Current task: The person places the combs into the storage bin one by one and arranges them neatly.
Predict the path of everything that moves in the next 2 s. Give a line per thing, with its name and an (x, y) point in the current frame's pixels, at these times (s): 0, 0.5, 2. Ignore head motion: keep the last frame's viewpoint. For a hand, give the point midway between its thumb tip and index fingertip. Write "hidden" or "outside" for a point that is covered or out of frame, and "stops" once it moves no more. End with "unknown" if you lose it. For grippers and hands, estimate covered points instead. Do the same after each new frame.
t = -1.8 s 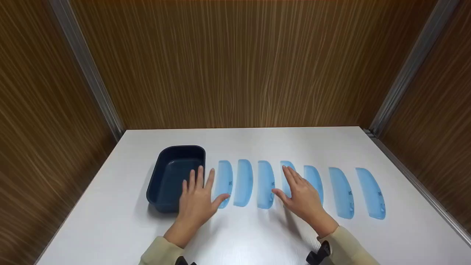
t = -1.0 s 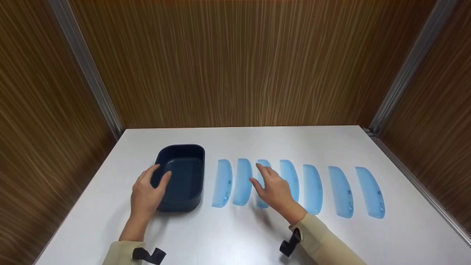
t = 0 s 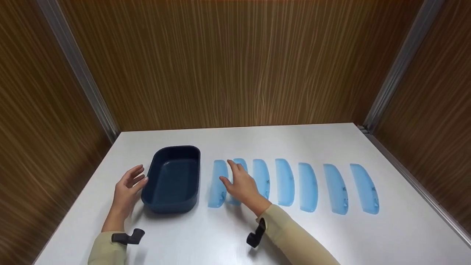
right hand: (228, 167) (223, 169) (221, 177)

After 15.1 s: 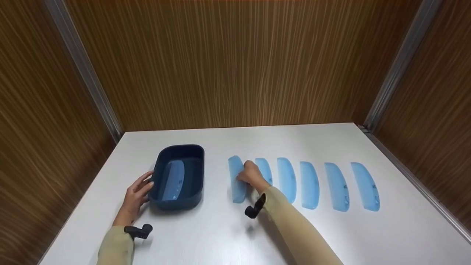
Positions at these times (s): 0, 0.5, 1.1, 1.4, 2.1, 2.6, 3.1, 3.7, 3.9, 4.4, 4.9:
light blue comb: (237, 179) (235, 179) (231, 178) (229, 175) (222, 168) (215, 165) (207, 166) (200, 171) (198, 171) (193, 172) (191, 176)
right hand: (246, 172) (243, 170) (239, 169) (238, 166) (231, 160) (224, 157) (218, 157) (210, 161) (209, 162) (204, 164) (203, 160)

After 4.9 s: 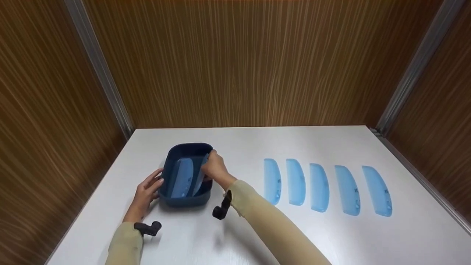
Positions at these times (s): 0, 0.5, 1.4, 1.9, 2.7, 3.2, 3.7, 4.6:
right hand: (212, 159) (213, 163) (219, 157) (231, 158) (246, 158) (255, 158) (266, 158) (278, 165)

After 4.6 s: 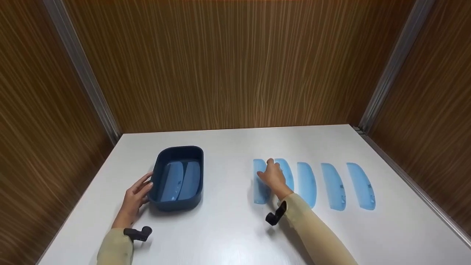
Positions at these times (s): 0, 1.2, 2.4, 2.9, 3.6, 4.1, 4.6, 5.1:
light blue comb: (261, 182) (257, 178) (257, 177) (255, 174) (250, 169) (243, 169) (236, 168) (225, 169)
right hand: (267, 165) (265, 171) (266, 169) (264, 165) (258, 162) (251, 162) (245, 161) (235, 162)

